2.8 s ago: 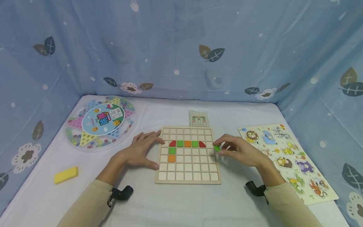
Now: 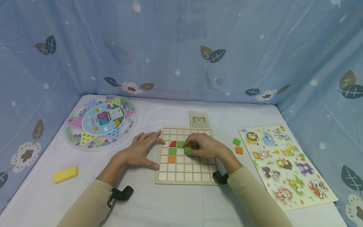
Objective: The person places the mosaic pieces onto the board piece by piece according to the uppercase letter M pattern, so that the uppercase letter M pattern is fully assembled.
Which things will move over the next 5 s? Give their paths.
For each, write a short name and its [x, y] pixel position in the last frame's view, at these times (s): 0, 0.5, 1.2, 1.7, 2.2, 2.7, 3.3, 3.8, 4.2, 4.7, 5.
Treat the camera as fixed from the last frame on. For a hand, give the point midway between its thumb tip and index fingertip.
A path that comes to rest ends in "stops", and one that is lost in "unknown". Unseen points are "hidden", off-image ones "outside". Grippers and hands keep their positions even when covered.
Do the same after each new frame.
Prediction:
right hand: [187, 152] [187, 152] [188, 153] [196, 150] [209, 147] [220, 142] [229, 141] [235, 140] [239, 142] stops

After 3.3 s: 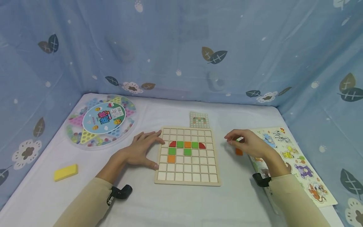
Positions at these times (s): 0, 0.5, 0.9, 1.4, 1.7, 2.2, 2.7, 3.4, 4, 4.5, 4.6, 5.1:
green square mosaic tile: [236, 143] [236, 143] [237, 143] [240, 144] [240, 145] [238, 142] [235, 140] [224, 142] [215, 142] [206, 145] [206, 146] [204, 149]
right hand: [228, 142] [235, 142] [239, 144] [241, 147] [240, 146] [238, 142] [236, 140] [226, 143] [215, 143] [207, 147] [206, 148] [204, 150]

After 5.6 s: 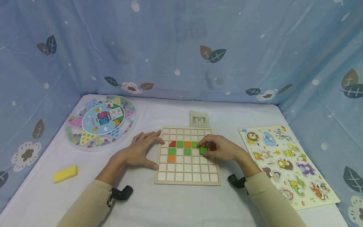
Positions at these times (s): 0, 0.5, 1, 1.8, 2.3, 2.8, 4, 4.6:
right hand: [202, 151] [202, 152] [202, 151] [216, 150] [225, 148] [234, 149] [240, 156] [235, 152]

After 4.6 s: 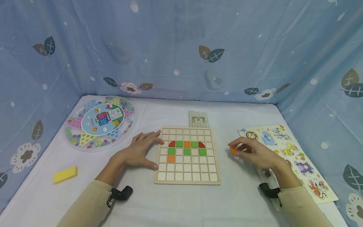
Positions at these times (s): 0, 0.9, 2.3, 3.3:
orange square mosaic tile: [233, 150] [221, 149] [203, 157] [203, 160]
right hand: [234, 151] [223, 150] [201, 159] [202, 163]

